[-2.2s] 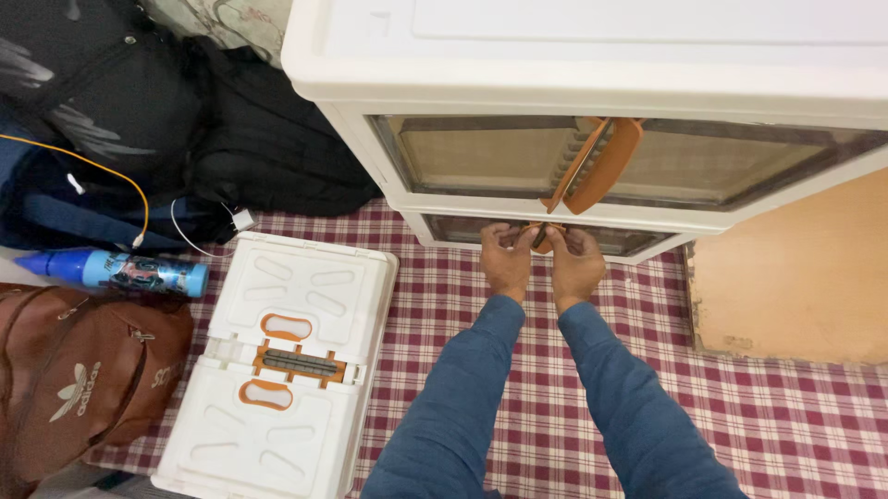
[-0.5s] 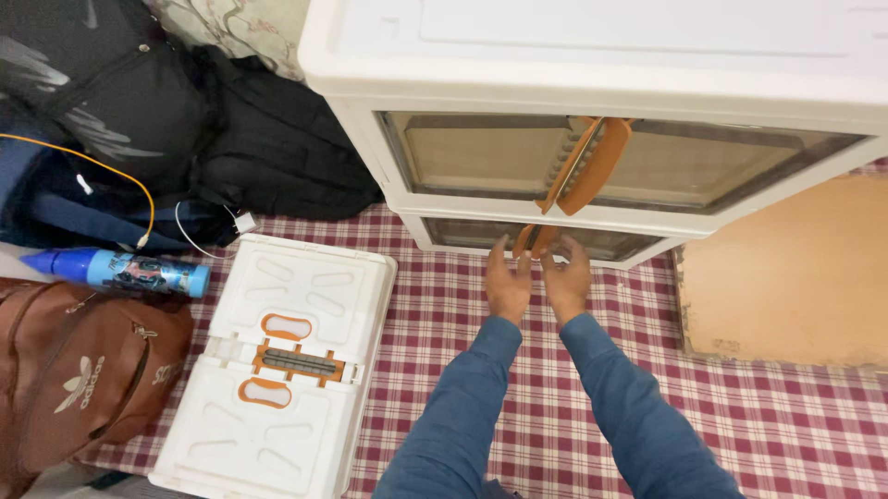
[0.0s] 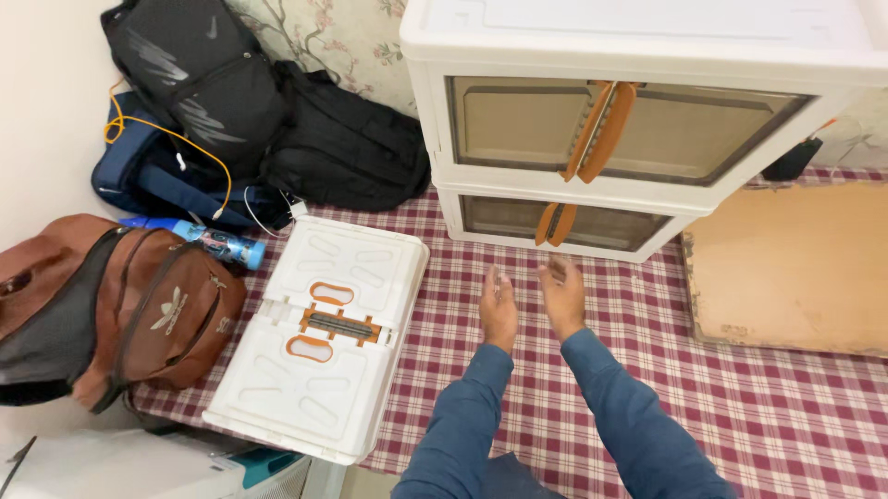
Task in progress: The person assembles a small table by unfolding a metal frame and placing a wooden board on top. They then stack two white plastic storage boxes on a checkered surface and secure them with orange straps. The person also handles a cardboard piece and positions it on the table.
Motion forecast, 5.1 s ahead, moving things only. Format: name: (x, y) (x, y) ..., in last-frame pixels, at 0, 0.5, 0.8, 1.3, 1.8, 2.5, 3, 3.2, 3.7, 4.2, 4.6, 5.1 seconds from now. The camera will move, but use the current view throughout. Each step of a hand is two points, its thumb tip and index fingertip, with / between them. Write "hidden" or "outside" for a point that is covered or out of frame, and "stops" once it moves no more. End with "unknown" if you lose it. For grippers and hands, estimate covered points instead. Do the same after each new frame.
white collapsible storage box with orange handles: (322, 330) (322, 330) (322, 330) (322, 330) (322, 330) (329, 324) (330, 327) (327, 333) (331, 335) (328, 336) (347, 344) (432, 385)
left hand: (505, 275)/(494, 262) (481, 345)/(467, 325) (437, 395)/(421, 376) (367, 404)/(352, 389) (325, 373)/(318, 360) (341, 359)/(336, 348) (307, 392)/(284, 386) (289, 404)/(244, 424) (274, 410)/(285, 409) (268, 406)/(269, 409) (277, 407)/(279, 405) (346, 428)/(341, 420)
right hand: (541, 268)/(552, 258) (511, 333)/(513, 318) (471, 368)/(473, 350) (409, 376)/(412, 359) (385, 341)/(404, 333) (391, 307)/(401, 324) (392, 316)/(403, 323) (397, 327)/(405, 332) (400, 324)/(407, 327) (397, 328)/(403, 330) (418, 342)/(427, 342) (512, 404)/(517, 400)

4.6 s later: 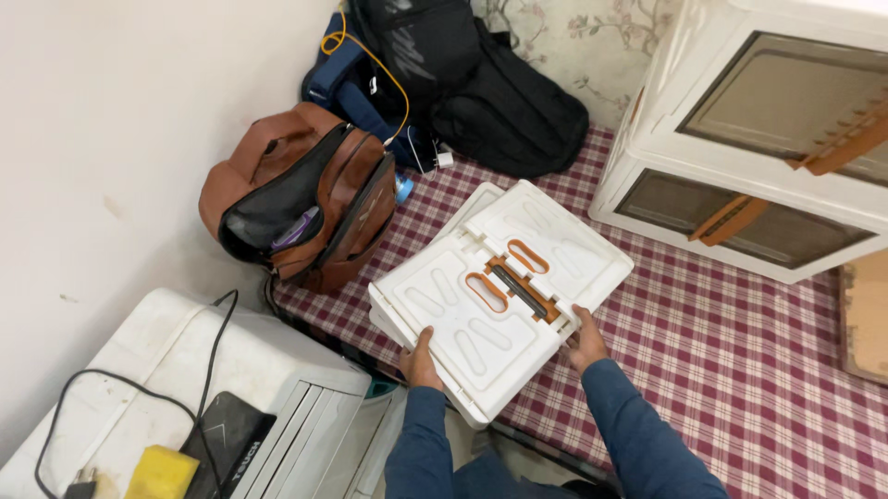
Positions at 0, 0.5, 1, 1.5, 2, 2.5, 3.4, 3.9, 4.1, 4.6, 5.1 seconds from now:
white collapsible storage box with orange handles: (505, 288) (602, 344) (776, 447) (869, 466) (829, 454) (765, 422) (782, 441) (815, 474) (815, 468) (791, 458) (818, 475)
left hand: (429, 328)/(421, 330) (507, 363)/(491, 357) (659, 415)/(633, 398) (741, 393)/(710, 383) (711, 382)/(690, 372) (654, 369)/(636, 352) (836, 497)/(815, 459) outside/(886, 487) outside/(861, 476) (712, 465)/(682, 433) (718, 481)/(686, 434)
right hand: (576, 305)/(571, 311) (681, 387)/(668, 389) outside outside outside outside/(775, 495) outside outside outside (736, 475)/(723, 469) (748, 463)/(730, 456)

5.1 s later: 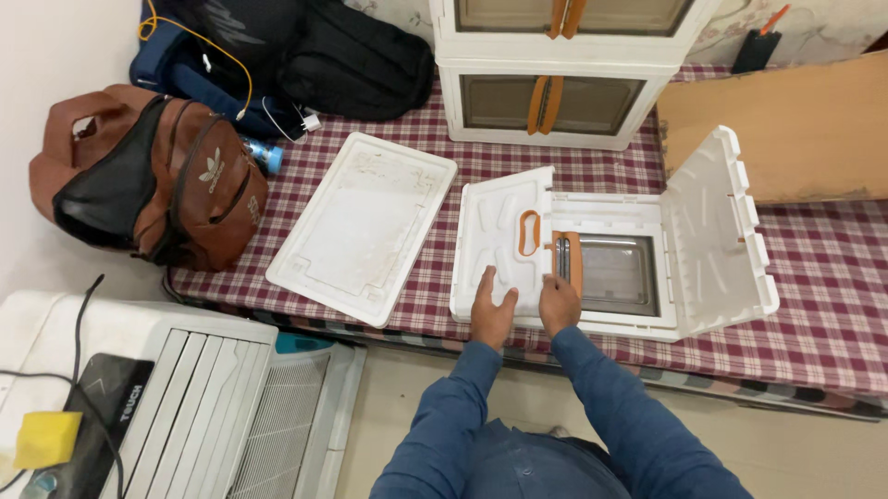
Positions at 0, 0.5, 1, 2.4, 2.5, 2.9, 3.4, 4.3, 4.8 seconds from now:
white collapsible storage box with orange handles: (583, 261) (561, 264) (566, 261) (578, 251) (574, 248) (576, 257) (582, 276) (611, 272) (627, 256)
left hand: (513, 289)/(491, 266) (454, 276)/(453, 253) (447, 274)/(441, 245) (516, 242)/(496, 226) (515, 251)/(496, 231) (495, 309)/(491, 290) (473, 316)/(433, 295) (574, 316)/(557, 278) (699, 289)/(693, 274)
right hand: (550, 275)/(546, 278) (461, 257)/(455, 260) (449, 250)/(447, 263) (552, 213)/(565, 212) (553, 215)/(567, 215) (567, 250)/(584, 246) (575, 303)/(594, 295) (609, 317)/(608, 292) (766, 264)/(760, 253)

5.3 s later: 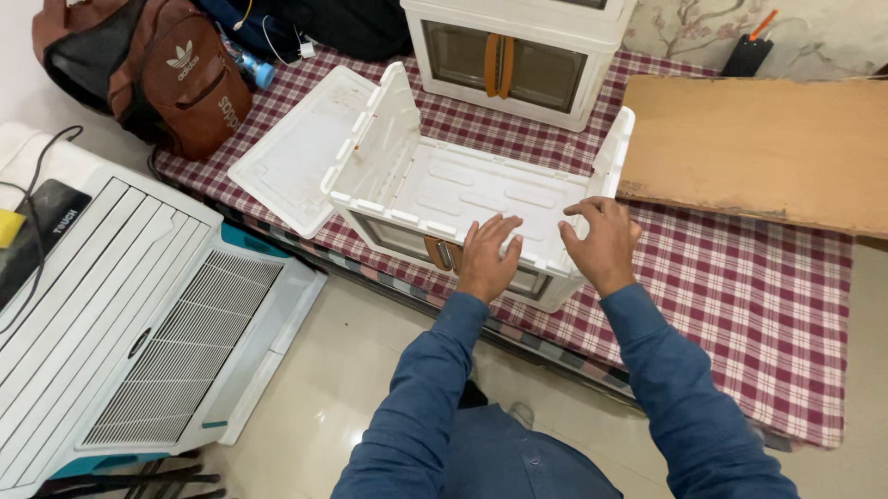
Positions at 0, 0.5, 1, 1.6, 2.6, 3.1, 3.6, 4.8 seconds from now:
white collapsible storage box with orange handles: (479, 197) (498, 223) (517, 241) (524, 239) (510, 237) (529, 233) (527, 248) (486, 237)
left hand: (519, 237)/(519, 219) (426, 171)/(421, 152) (416, 184)/(413, 168) (411, 186)/(406, 171) (380, 107)/(364, 88) (389, 84)/(383, 68) (395, 99)/(385, 79) (533, 144)/(531, 100)
right hand: (560, 228)/(566, 216) (480, 224)/(481, 206) (456, 246)/(461, 220) (467, 253)/(464, 227) (482, 156)/(486, 144) (487, 96)/(487, 82) (481, 109)/(486, 78) (592, 142)/(637, 108)

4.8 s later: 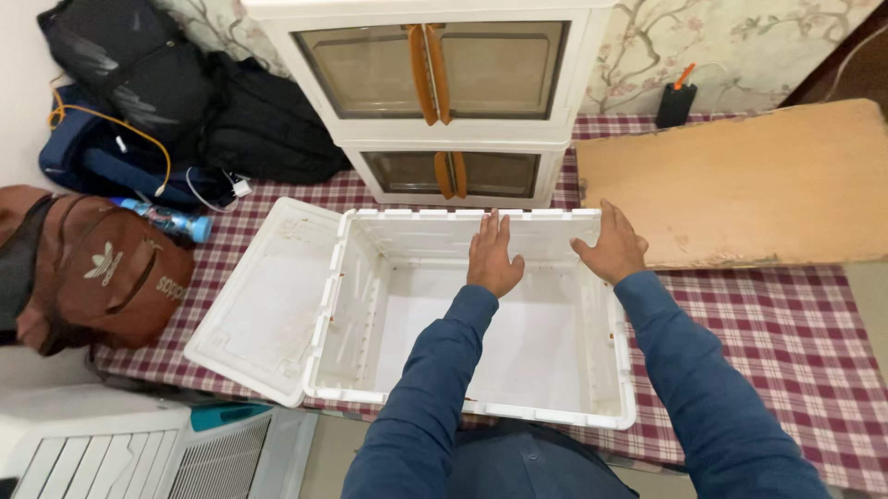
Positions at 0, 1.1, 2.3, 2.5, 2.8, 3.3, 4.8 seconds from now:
white collapsible storage box with orange handles: (475, 316) (559, 240) stops
white rectangular plastic lid: (266, 298) (266, 298) (264, 279) (264, 285) (252, 279) (215, 296) (238, 285)
left hand: (517, 257)/(502, 215) (160, 388)/(146, 372) (213, 427)/(210, 418) (214, 430)/(210, 421) (224, 412)/(220, 411) (200, 389)/(214, 380) (162, 441)/(175, 409)
right hand: (574, 244)/(607, 201) (178, 379)/(182, 335) (281, 367)/(295, 366) (278, 368)/(299, 367) (265, 361)/(278, 359) (229, 351)/(237, 354) (298, 300)/(304, 282)

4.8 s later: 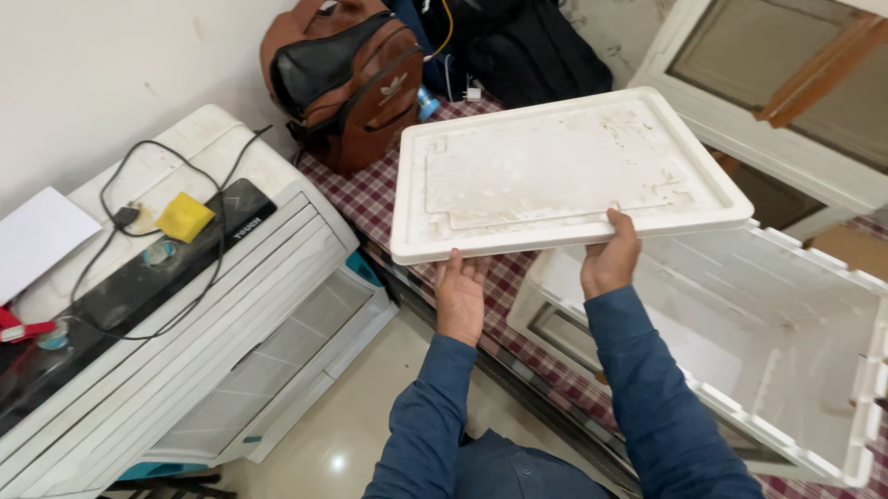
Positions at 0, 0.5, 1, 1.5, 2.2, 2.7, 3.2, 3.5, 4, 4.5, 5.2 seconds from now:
white rectangular plastic lid: (558, 172) (661, 245) (674, 264) (699, 291) (796, 315) (806, 326) (786, 321) (789, 326) (795, 329) (791, 323) (790, 322)
left hand: (455, 253)/(456, 237) (604, 309)/(602, 301) (619, 321)/(618, 315) (615, 331)/(618, 335) (701, 347)/(668, 324) (702, 363)/(643, 348) (700, 365)/(642, 351) (705, 368)/(646, 354) (707, 369)/(652, 349) (698, 368)/(645, 353) (756, 392)/(691, 381)
right hand: (615, 212)/(616, 201) (750, 307)/(734, 281) outside/(861, 306) (886, 339)/(850, 319) outside outside outside outside outside outside outside

